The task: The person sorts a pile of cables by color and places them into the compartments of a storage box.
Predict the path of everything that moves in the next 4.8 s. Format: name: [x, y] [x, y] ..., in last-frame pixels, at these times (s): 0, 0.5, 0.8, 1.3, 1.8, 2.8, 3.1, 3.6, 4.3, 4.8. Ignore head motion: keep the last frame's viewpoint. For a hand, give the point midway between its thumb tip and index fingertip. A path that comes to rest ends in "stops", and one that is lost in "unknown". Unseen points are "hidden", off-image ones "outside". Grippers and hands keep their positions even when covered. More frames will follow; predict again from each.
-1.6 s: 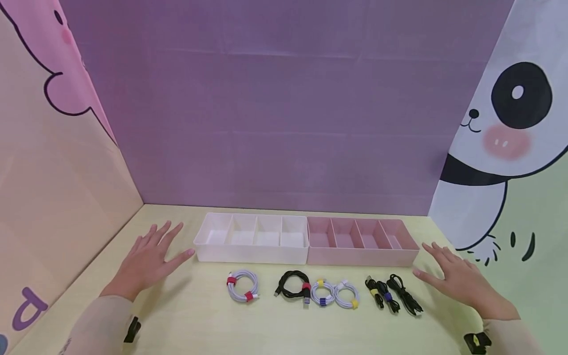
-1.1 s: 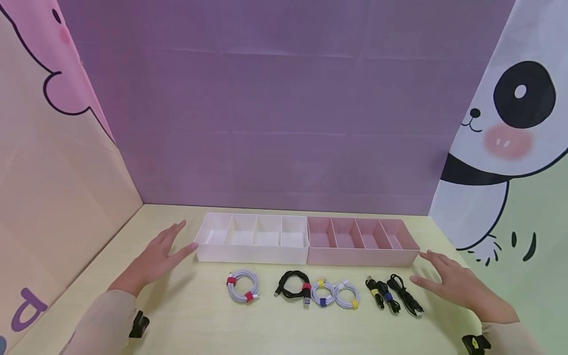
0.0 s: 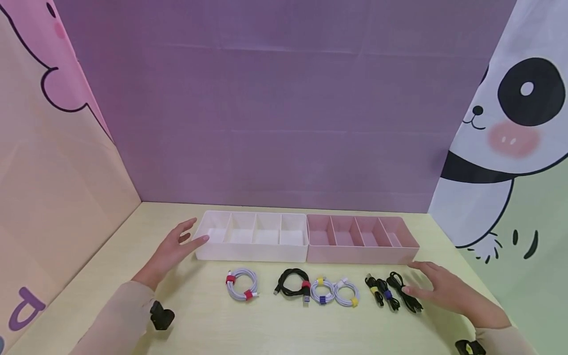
black bundled cable: [405, 293] [405, 293] [405, 293] [405, 293] [404, 293] [404, 288] [404, 285] [403, 282] [404, 270] [405, 263]
right hand: [394, 274] [390, 278] [390, 280] [388, 284] [391, 288] [392, 285] [391, 282] [390, 278] [391, 268] [392, 261]

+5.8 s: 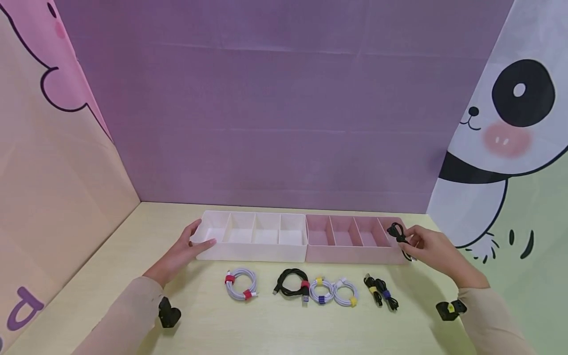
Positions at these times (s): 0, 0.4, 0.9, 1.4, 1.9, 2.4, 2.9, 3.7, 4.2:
black bundled cable: [401, 242] [401, 236] [400, 232] [398, 231] [398, 229] [399, 230] [393, 241] stops
right hand: [391, 241] [389, 235] [388, 231] [386, 231] [386, 230] [385, 229] [385, 228] [385, 235] [384, 241]

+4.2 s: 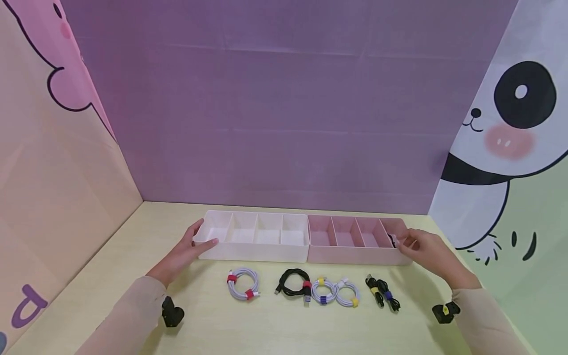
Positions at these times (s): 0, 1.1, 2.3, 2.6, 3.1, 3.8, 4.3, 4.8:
black cable with blue strap: [389, 295] [389, 295] [389, 295] [389, 296] [392, 295] [391, 287] [388, 278] [387, 270]
right hand: [385, 241] [380, 261] [375, 287] [378, 291] [381, 292] [377, 285] [376, 275] [376, 268]

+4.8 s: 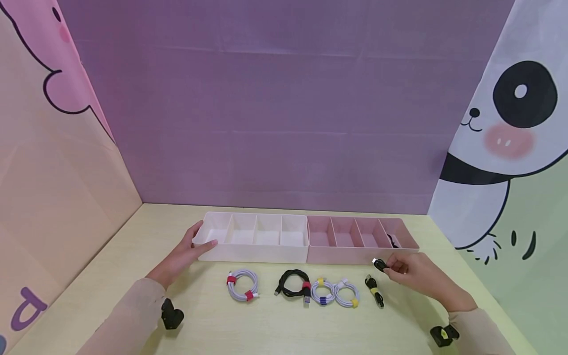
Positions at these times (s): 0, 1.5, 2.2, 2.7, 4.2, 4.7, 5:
black cable with blue strap: [387, 270] [385, 242] [381, 235] [377, 234] [368, 243] stops
right hand: [376, 269] [373, 244] [371, 236] [366, 234] [366, 232] [368, 236] [369, 238]

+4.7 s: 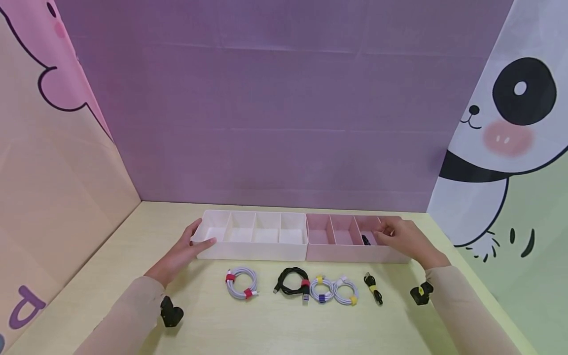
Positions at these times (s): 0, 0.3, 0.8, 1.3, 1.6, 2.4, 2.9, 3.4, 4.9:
right hand: [367, 234] [368, 236] [369, 243] [368, 247] [367, 252] [366, 264] [367, 270] [362, 274] [361, 282]

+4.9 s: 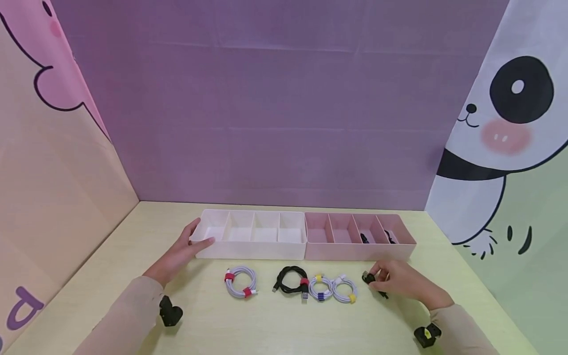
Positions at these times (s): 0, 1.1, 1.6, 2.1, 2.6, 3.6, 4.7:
black cable with yellow strap: [375, 285] [373, 276] [370, 269] [368, 261] [364, 254] [357, 242] [352, 230]
right hand: [359, 280] [358, 271] [355, 263] [353, 256] [350, 250] [345, 238] [342, 227]

